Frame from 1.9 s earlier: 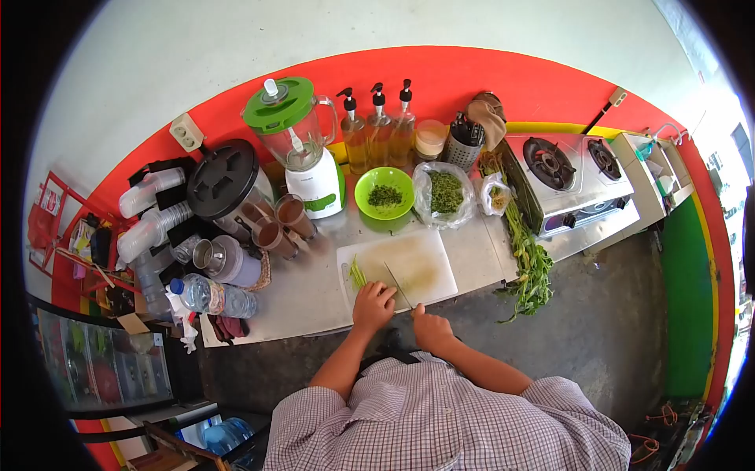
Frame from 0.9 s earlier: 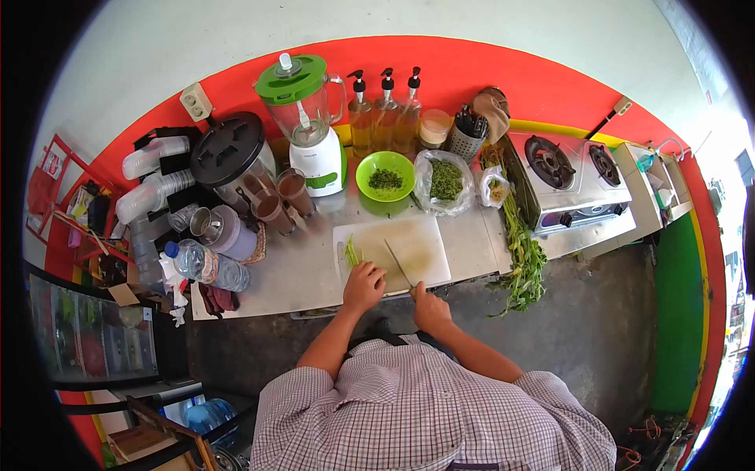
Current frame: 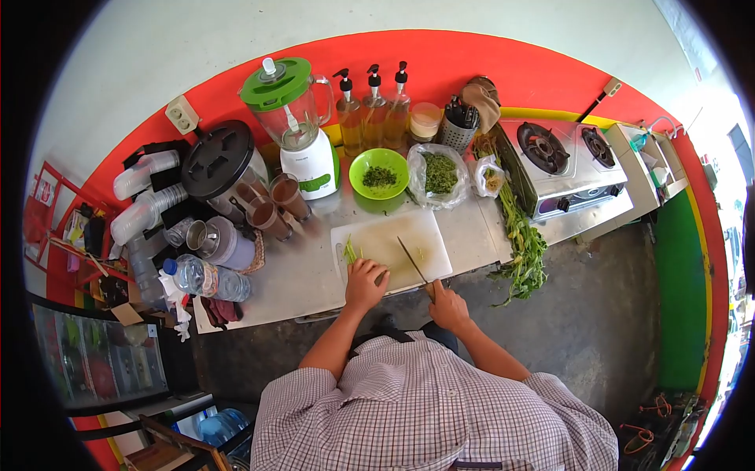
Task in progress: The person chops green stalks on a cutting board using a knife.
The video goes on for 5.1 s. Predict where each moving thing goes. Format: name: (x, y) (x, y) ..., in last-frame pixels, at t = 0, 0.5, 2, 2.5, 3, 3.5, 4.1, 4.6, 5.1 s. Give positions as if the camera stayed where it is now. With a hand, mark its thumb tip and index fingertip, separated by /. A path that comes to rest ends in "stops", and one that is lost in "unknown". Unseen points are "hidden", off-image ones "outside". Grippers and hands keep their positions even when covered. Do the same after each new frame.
kitchen knife with wooden handle: (416, 267) (418, 261) (409, 271) (405, 262) (408, 269) (405, 269) stops
right hand: (431, 304)/(438, 287) (422, 293)/(436, 283) (422, 309)/(428, 292) (421, 299)/(428, 279) (423, 308)/(428, 290) (417, 311)/(424, 290) (417, 310)/(424, 287) stops

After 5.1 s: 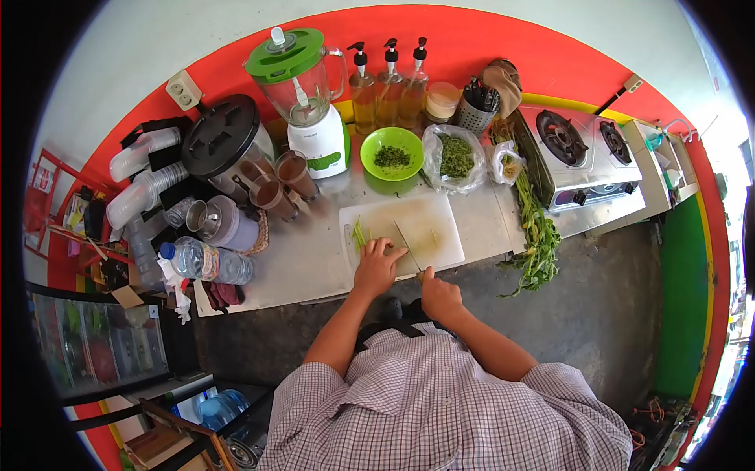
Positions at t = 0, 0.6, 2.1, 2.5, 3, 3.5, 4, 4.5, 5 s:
kitchen knife with wooden handle: (412, 253) (410, 252) (405, 253) (430, 247) (436, 246) (435, 243) (430, 246) stops
thin green stalk: (405, 253) (404, 254) (402, 256) (400, 254) (409, 251) (420, 254) stops
left hand: (393, 262)/(404, 251) (392, 263)/(403, 252) (391, 269)/(397, 261) (390, 269)/(396, 260) (405, 258)/(406, 255) (417, 258)/(419, 255) stops
right hand: (429, 294)/(432, 273) (426, 294)/(432, 267) (422, 296)/(428, 275) (441, 290)/(448, 270) (452, 285)/(458, 266) (447, 283)/(455, 267) (450, 286)/(454, 262) stops

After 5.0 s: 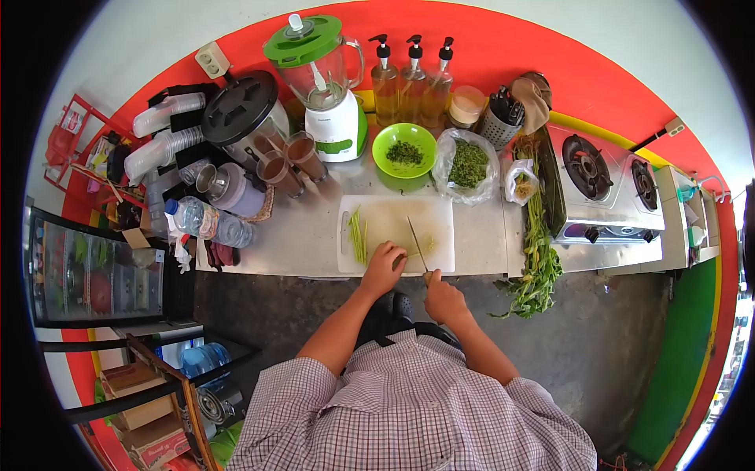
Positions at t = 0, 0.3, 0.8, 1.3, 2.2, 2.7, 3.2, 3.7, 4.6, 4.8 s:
kitchen knife with wooden handle: (420, 252) (419, 253) (418, 253) (417, 254) (412, 255) (412, 254) (411, 254) (410, 255) stops

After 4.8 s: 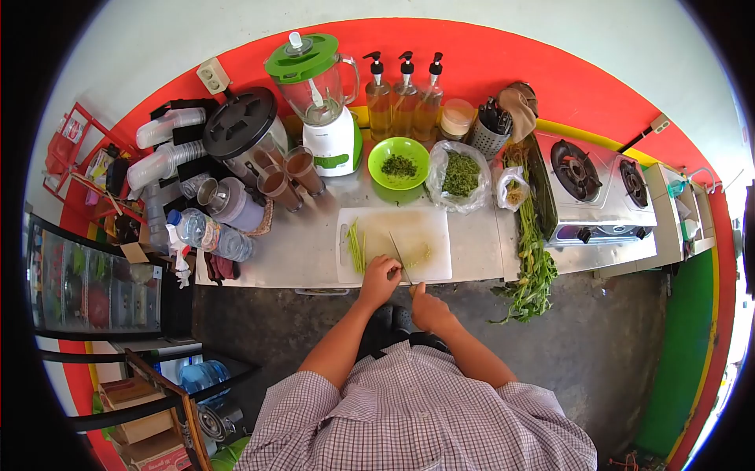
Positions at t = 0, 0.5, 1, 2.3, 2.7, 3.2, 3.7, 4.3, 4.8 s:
kitchen knife with wooden handle: (403, 266) (403, 262) (400, 264) (419, 249) (425, 267) (419, 259) (437, 258) (432, 261) (429, 261)
thin green stalk: hidden hidden hidden hidden (368, 246) (393, 263) (416, 259) stops
left hand: (398, 272)/(398, 269) (394, 271)/(395, 268) (397, 270)/(395, 267) (374, 264)/(376, 258) (364, 258)/(364, 247) (384, 268)/(391, 261) (408, 264)/(414, 256) (411, 264)/(421, 258) (392, 269)/(417, 257)
right hand: (418, 311)/(427, 286) (415, 308)/(426, 281) (409, 309)/(421, 284) (426, 293)/(439, 275) (438, 309)/(446, 293) (420, 296)/(434, 286) (440, 293)/(453, 285) (436, 297)/(449, 287) (439, 301)/(449, 281)

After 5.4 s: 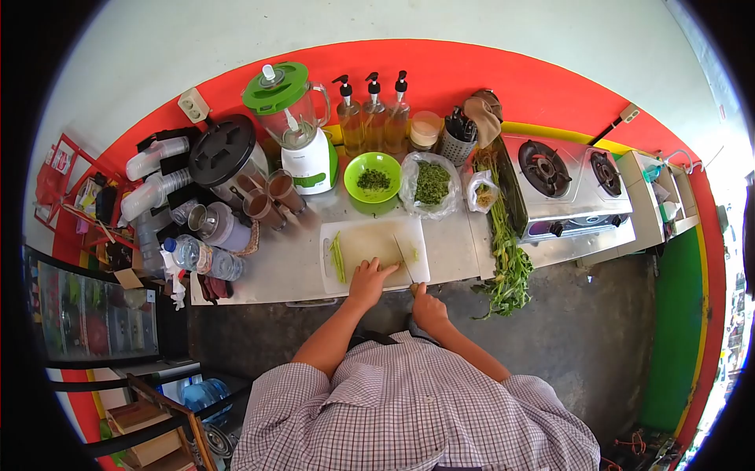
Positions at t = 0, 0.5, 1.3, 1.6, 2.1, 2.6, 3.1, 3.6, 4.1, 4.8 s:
left hand: (378, 278)/(395, 267) (382, 278)/(397, 266) (379, 282)/(397, 267) (377, 281)/(394, 268) (376, 276)/(381, 277) (378, 275)/(383, 273) stops

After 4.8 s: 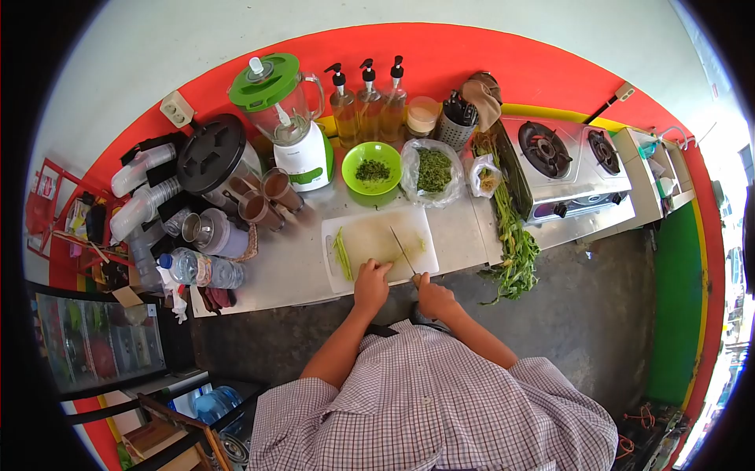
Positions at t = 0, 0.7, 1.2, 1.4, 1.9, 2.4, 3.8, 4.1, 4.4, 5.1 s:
right hand: (424, 302)/(429, 276) (423, 303)/(429, 279) (419, 304)/(427, 282) (421, 301)/(427, 279) (419, 303)/(426, 281) (419, 304)/(426, 281) (415, 306)/(421, 291) (418, 309)/(425, 299) (410, 302)/(421, 296) (411, 288)/(419, 293)

